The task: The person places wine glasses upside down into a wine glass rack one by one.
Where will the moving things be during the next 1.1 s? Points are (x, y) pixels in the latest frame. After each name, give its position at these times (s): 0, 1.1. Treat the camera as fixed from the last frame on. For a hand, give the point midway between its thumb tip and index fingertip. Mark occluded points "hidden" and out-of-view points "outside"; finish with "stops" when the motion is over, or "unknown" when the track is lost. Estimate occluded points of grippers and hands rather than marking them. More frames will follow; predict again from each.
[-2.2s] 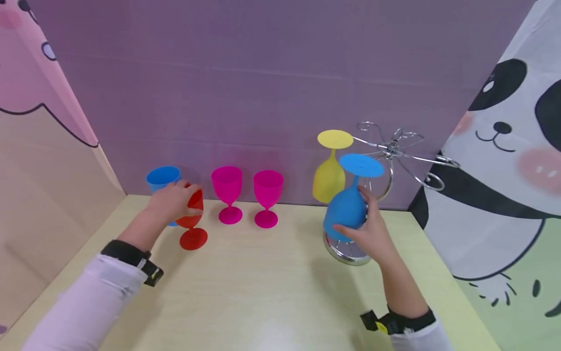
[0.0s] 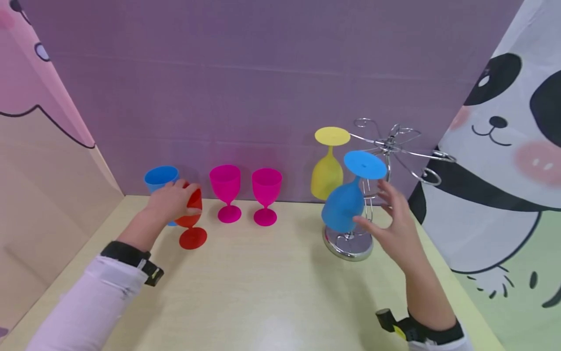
right hand: (368, 198) (401, 133)

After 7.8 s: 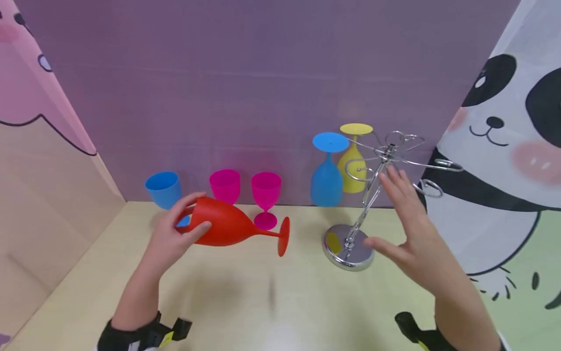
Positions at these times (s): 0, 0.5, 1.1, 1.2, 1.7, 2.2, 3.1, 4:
red plastic wine glass: hidden (250, 236) (260, 237) (263, 237) (280, 248) (290, 255) (296, 261) (297, 262)

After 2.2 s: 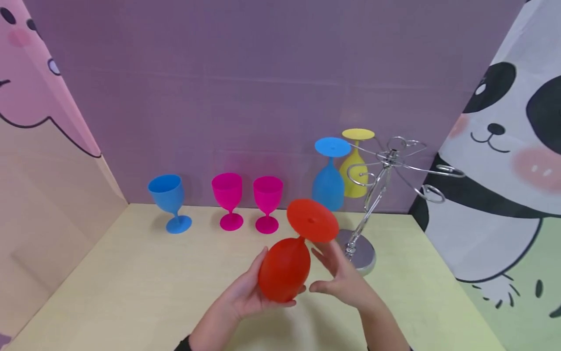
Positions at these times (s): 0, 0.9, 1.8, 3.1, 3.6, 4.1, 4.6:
red plastic wine glass: (292, 258) (297, 264) (299, 265) (325, 246) (360, 221) (377, 207) (373, 203)
left hand: (284, 251) (290, 258) (291, 258) (247, 227) (174, 180) (180, 164) (185, 163)
right hand: (308, 251) (297, 259) (298, 259) (324, 246) (357, 221) (376, 203) (373, 200)

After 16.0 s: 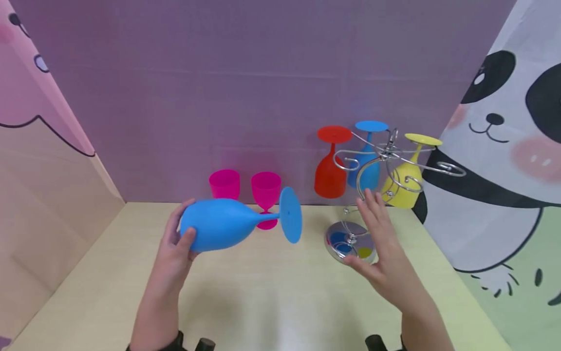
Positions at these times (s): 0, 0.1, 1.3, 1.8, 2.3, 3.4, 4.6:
blue plastic wine glass: (233, 222) (239, 225) (286, 245) (299, 256) (302, 259) (302, 251) (319, 237)
left hand: (198, 208) (206, 210) (260, 234) (277, 247) (284, 251) (284, 251) (261, 227)
right hand: (348, 226) (345, 229) (316, 247) (315, 249) (308, 253) (307, 252) (322, 237)

